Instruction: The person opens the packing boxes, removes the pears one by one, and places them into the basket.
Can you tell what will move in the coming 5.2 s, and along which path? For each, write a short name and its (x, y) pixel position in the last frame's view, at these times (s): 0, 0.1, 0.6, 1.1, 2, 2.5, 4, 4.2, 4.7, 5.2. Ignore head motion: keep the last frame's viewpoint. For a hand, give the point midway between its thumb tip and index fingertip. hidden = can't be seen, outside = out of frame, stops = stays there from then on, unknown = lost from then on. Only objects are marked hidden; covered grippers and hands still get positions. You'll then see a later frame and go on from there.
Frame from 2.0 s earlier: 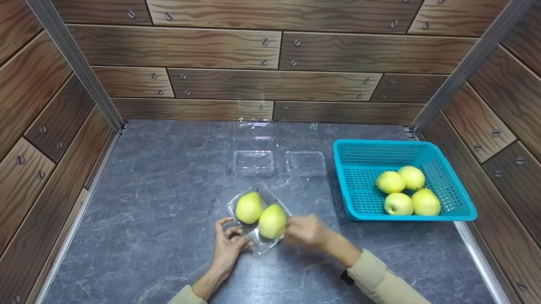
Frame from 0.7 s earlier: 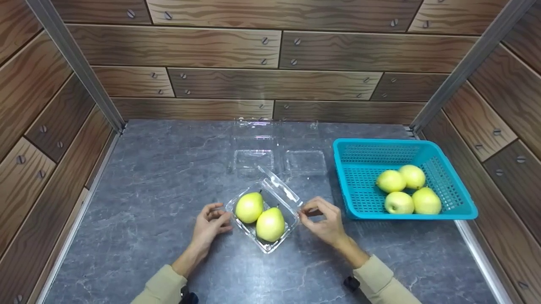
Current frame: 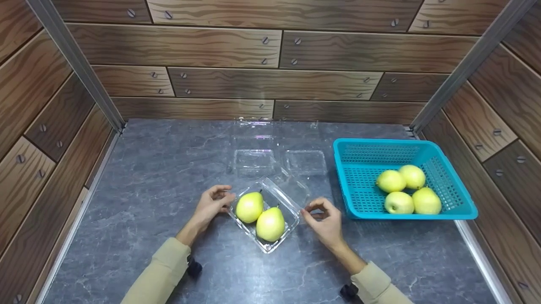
clear plastic clamshell box: (267, 211) (267, 211) (268, 210) (266, 209) (265, 211) (265, 211) (265, 221) (266, 222) (265, 225) (265, 227)
yellow-green pear: (270, 225) (270, 225) (270, 225) (270, 225) (274, 224) (276, 225) (280, 237) (279, 239) stops
yellow-green pear: (249, 208) (249, 208) (249, 208) (249, 208) (247, 216) (248, 221) (250, 241) (250, 242) stops
left hand: (243, 195) (244, 193) (248, 191) (248, 194) (246, 204) (246, 209) (247, 232) (246, 234) (244, 238) (245, 239)
right hand: (312, 212) (313, 211) (313, 210) (312, 204) (310, 194) (308, 190) (301, 191) (301, 193) (299, 196) (299, 199)

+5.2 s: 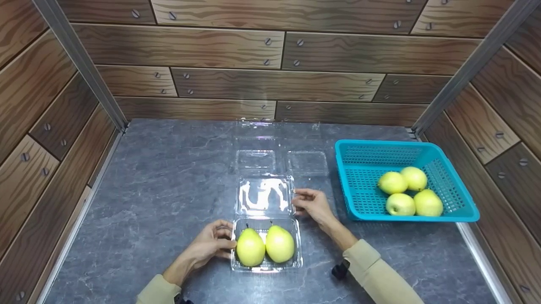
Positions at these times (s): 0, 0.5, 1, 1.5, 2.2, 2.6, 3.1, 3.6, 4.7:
right hand: (300, 200) (299, 202) (297, 201) (299, 200) (303, 204) (302, 210) (299, 220) (289, 234) (281, 250)

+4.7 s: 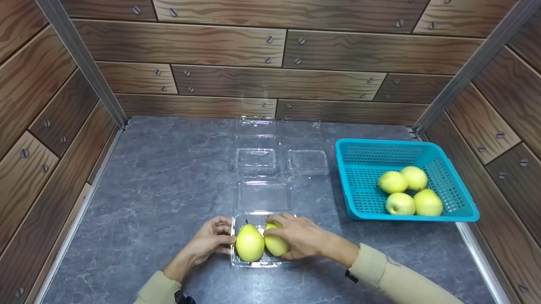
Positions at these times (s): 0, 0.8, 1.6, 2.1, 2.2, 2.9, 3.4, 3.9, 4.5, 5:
yellow-green pear: (277, 239) (277, 238) (298, 223) (323, 201) (328, 197) (367, 181) (374, 189) (376, 197) (372, 200) (369, 201)
right hand: (280, 248) (281, 248) (301, 231) (324, 211) (329, 206) (365, 187) (372, 194) (374, 200) (371, 204) (368, 206)

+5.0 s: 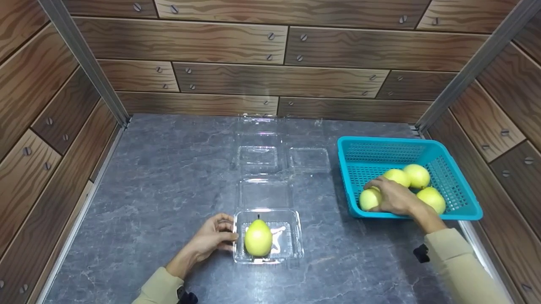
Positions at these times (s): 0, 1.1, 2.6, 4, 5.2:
right hand: (370, 204) (372, 191) (314, 207) (267, 242) (259, 245)

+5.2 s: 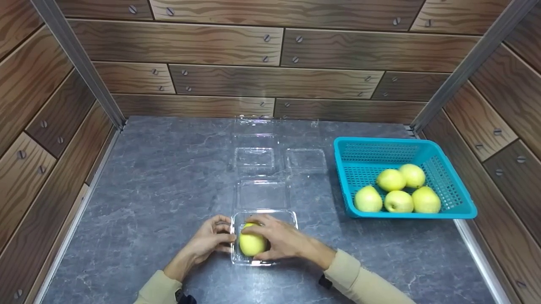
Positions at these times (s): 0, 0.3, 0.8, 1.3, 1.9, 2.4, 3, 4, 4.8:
yellow-green pear: (253, 240) (254, 240) (255, 239) (262, 234) (278, 226) (301, 215) (329, 204) (357, 176) (363, 170)
right hand: (257, 246) (257, 246) (259, 245) (266, 241) (283, 234) (305, 223) (331, 213) (356, 183) (362, 174)

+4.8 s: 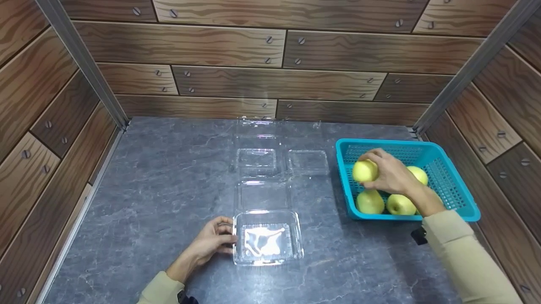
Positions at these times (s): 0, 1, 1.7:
yellow-green pear: (365, 171) (355, 177) (355, 180)
right hand: (364, 176) (355, 181) (354, 183)

